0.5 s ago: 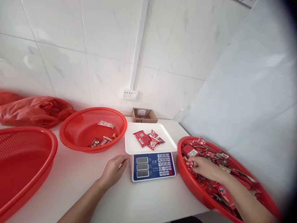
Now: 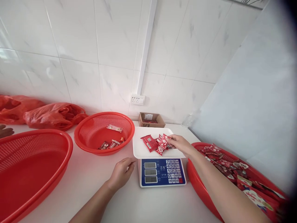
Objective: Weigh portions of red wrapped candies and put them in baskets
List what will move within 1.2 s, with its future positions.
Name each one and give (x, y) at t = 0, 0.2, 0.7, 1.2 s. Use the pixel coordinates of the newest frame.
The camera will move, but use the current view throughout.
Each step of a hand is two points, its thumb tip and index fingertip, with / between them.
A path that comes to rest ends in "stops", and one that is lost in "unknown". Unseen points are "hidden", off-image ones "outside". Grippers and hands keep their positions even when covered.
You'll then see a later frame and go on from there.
red candy with white floral pattern: (165, 139) (160, 141) (160, 143) (159, 140)
right hand: (166, 138)/(166, 141) (161, 137)/(162, 133) (153, 144)/(155, 137) (155, 139)/(158, 133)

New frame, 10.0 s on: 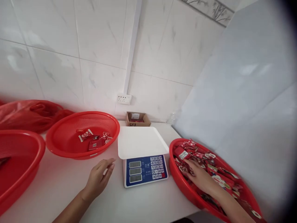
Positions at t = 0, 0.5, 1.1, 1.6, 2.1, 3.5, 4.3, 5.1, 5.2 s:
small red and yellow candy: hidden hidden (191, 158) (149, 144) (134, 141) stops
small dark red and white candy: hidden hidden (195, 159) (154, 139) (142, 138) (140, 136) stops
red packet with gold emblem: (182, 154) (182, 154) (182, 154) hidden hidden (181, 155) (154, 146) (150, 144) (151, 145)
left hand: (112, 165)/(115, 161) (113, 166)/(116, 164) (114, 165)/(116, 164) (112, 163)/(115, 160) (102, 153)/(95, 144) (104, 154)/(104, 150) (103, 155)/(105, 152) (105, 155)/(107, 154) (105, 156)/(107, 155)
right hand: (185, 168)/(183, 159) (182, 169)/(183, 163) (191, 160)/(190, 157) (149, 141)/(151, 137) (145, 134)/(146, 133) (181, 161)/(179, 150) (163, 140)/(160, 139) (132, 149)/(130, 142) (134, 147)/(133, 139)

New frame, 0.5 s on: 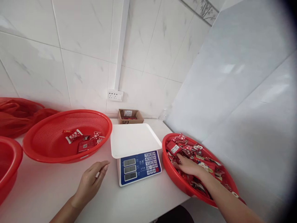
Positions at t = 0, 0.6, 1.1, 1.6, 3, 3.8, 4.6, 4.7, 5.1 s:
small red and yellow candy: hidden (181, 151) (141, 141) (128, 140) stops
small dark red and white candy: hidden (186, 152) (148, 136) (136, 136) (133, 133) stops
red packet with gold emblem: (174, 147) (174, 147) hidden hidden (172, 149) (148, 143) (143, 141) (145, 142) (141, 143)
left hand: (107, 168)/(110, 164) (107, 166)/(110, 165) (105, 164)/(109, 161) (93, 155)/(85, 146) (95, 155)/(95, 152) (95, 156)/(97, 153) (97, 157)/(99, 155) stops
right hand: (174, 163)/(175, 157) (182, 153)/(181, 150) (143, 139)/(144, 134) (139, 132)/(140, 130) (174, 155)/(171, 144) (156, 136)/(154, 135) (126, 148)/(124, 140) (128, 145)/(127, 138) (140, 140)/(139, 134)

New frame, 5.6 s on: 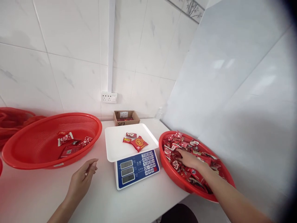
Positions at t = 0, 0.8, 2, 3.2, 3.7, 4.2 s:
red candy with white lettering: hidden (169, 148) (128, 139) stops
right hand: (177, 158)/(175, 152) (169, 152)/(167, 145) (126, 146)/(127, 138) (133, 146)/(130, 141) (150, 149)/(147, 144) unknown

